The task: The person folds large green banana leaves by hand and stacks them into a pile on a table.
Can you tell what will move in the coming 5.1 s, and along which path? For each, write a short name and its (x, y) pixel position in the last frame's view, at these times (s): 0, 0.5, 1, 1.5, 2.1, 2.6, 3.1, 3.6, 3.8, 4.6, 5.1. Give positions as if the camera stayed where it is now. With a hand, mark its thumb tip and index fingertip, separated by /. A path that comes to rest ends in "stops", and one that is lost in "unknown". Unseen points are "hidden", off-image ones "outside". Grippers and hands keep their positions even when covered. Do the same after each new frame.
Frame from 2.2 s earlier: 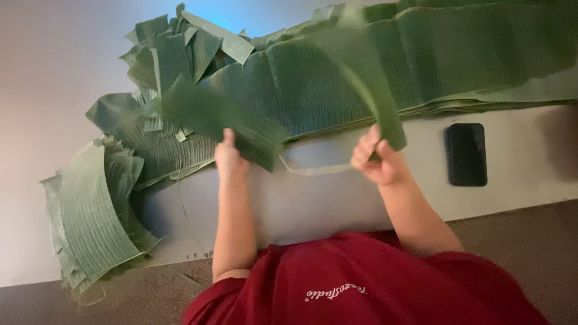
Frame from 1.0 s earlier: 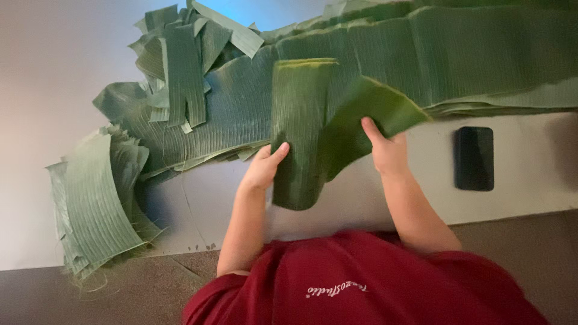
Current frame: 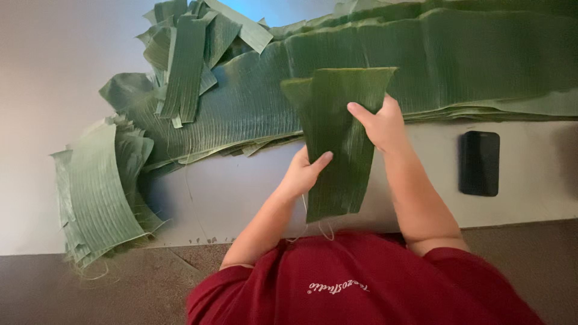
bunch of banana leaf pieces: (340, 135) (294, 106) (199, 105) (83, 163) (83, 178) (80, 191) (89, 191) stops
dark green banana leaf: (388, 61) (388, 61) (388, 61) (388, 61) (343, 76) (332, 70) (357, 69) (372, 71) (364, 75) (423, 70) (396, 76)
left hand: (328, 153)/(331, 140) (296, 119)/(294, 112) (204, 106)/(212, 93) (69, 172)/(62, 171) (60, 193)/(47, 185) (109, 185)/(102, 190) (268, 147)/(242, 136) (288, 145)/(289, 130) (280, 128)/(287, 121) (258, 126)/(267, 122) (278, 123)/(295, 121)
right hand: (353, 105)/(359, 91) (346, 129)/(345, 116) (347, 163)/(341, 164) (428, 132)/(419, 125) (305, 135)/(308, 115) (356, 111)/(351, 108) (454, 94)/(454, 81) (329, 128)/(320, 135) (330, 133)/(331, 136) (382, 137)/(380, 152) (311, 164)/(317, 171)

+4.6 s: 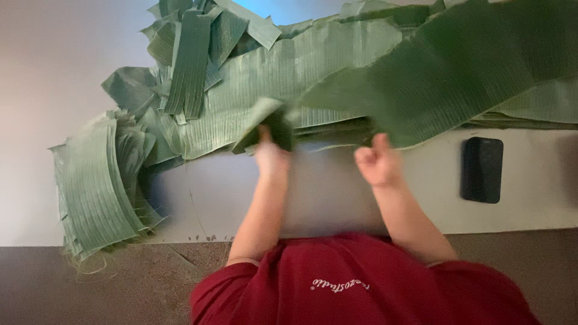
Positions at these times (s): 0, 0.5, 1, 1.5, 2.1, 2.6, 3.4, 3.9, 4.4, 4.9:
dark green banana leaf: (443, 72) (413, 78) (414, 80) (426, 78) (410, 75) (398, 82) (403, 79) (403, 88) (423, 79) (439, 79)
left hand: (262, 123)/(271, 119) (283, 120)/(299, 119) (291, 129)/(295, 125) (275, 122)/(282, 121) (278, 119)/(289, 114) (283, 126)/(287, 123) (268, 120)/(287, 115) (288, 128)/(290, 122) (274, 119)/(283, 120) (234, 114)/(243, 108)
right hand: (388, 137)/(385, 152) (314, 163)/(321, 169) (339, 141)/(338, 149) (356, 138)/(348, 148) (307, 163)/(315, 175) (336, 146)/(338, 154) (318, 165)/(321, 169) (336, 154)/(329, 155) (356, 141)/(351, 152) (382, 166)/(373, 175)

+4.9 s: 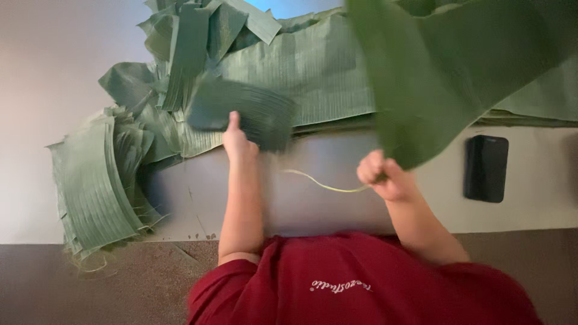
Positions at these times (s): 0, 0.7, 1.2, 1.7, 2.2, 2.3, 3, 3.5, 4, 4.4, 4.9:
dark green banana leaf: (443, 77) (402, 84) (418, 74) (418, 69) (393, 91) (387, 93) (376, 93) (363, 90) (409, 69) (360, 85) (353, 95)
left hand: (235, 112)/(244, 106) (292, 124)/(293, 117) (280, 118)/(286, 114) (251, 111)/(260, 106) (293, 122)/(295, 116) (290, 124)/(293, 118) (278, 126)/(278, 116) (274, 132)/(272, 119) (186, 122)/(198, 107) (259, 115)/(273, 109) (280, 127)/(281, 119)
right hand: (384, 165)/(375, 174) (327, 163)/(325, 157) (370, 150)/(363, 153) (365, 167)/(356, 168) (306, 181)/(308, 181) (308, 180)/(314, 187) (356, 139)/(346, 146) (357, 142)/(341, 140) (411, 127)/(393, 127) (327, 159)/(327, 155) (331, 152)/(324, 151)

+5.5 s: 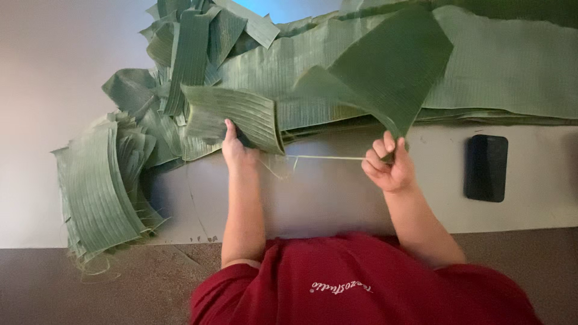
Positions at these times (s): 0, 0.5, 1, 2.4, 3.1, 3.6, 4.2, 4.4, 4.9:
dark green banana leaf: (384, 72) (339, 99) (330, 103) (318, 115) (318, 100) (308, 117) (251, 109) (288, 117) (310, 113)
left hand: (233, 119)/(244, 111) (283, 122)/(288, 116) (285, 130)/(288, 123) (288, 125)/(291, 119) (281, 120)/(288, 119) (289, 129)/(291, 122) (241, 111)/(250, 104) (270, 117)/(274, 114) (305, 140)/(304, 132)
right hand: (397, 143)/(387, 157) (305, 173)/(307, 175) (340, 149)/(337, 156) (345, 141)/(343, 148) (326, 167)/(322, 172) (333, 147)/(331, 141) (417, 173)/(409, 176) (348, 169)/(345, 177) (312, 159)/(319, 163)

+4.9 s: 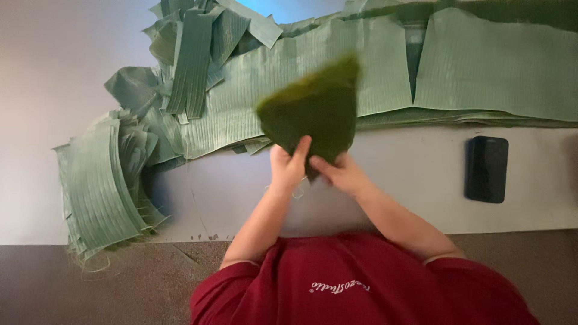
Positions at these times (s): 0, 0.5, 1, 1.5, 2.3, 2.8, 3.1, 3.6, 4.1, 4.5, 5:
dark green banana leaf: (312, 113) (317, 122) (279, 111) (289, 95) (218, 64) (76, 121) (96, 180) stops
pale green banana leaf: (384, 68) (384, 68) (384, 68) (384, 68) (384, 68) (384, 68) (384, 68) (352, 55) (391, 64) (412, 70) (399, 68)
left hand: (306, 140)/(305, 132) (313, 144)/(290, 118) (267, 115)/(268, 104) (272, 81)/(276, 79) (194, 60)/(208, 59) (55, 125)/(45, 108) (76, 186)/(63, 180) (241, 128)/(232, 109) (312, 135)/(312, 113) (312, 134)/(299, 113) (282, 132)/(288, 128)
right hand: (313, 159)/(321, 163) (330, 158)/(330, 133) (321, 150)/(334, 123) (319, 164)/(338, 176) (327, 186)/(339, 195) (529, 103)/(514, 96) (329, 117)/(328, 106) (315, 118)/(316, 117) (383, 118)/(386, 126) (347, 127)/(337, 129) (330, 141)/(326, 137)

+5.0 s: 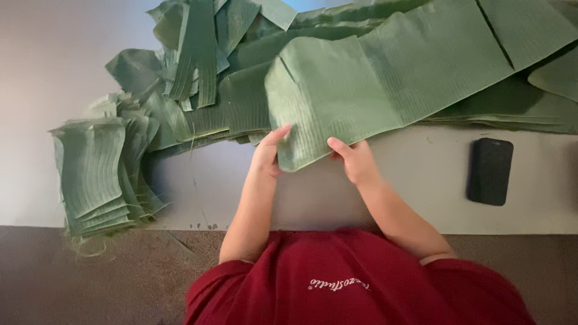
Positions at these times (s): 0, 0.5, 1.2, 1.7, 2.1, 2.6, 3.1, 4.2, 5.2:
pale green banana leaf: (420, 68) (413, 68) (381, 67) (367, 73) (376, 68) (349, 91) (343, 99) (344, 91) (347, 74)
left hand: (285, 127)/(291, 122) (280, 111)/(287, 109) (276, 113)/(286, 111) (291, 118)/(294, 118) (251, 114)/(260, 113) (276, 118)/(291, 115) (289, 120)/(291, 118) (285, 120)/(296, 114) (250, 112)/(256, 108)
right hand: (334, 138)/(330, 134) (357, 130)/(360, 141) (310, 156)/(315, 148) (339, 132)/(334, 135) (380, 132)/(370, 136) (308, 166)/(308, 161) (340, 138)/(336, 142) (302, 172)/(305, 172) (372, 139)/(362, 140)

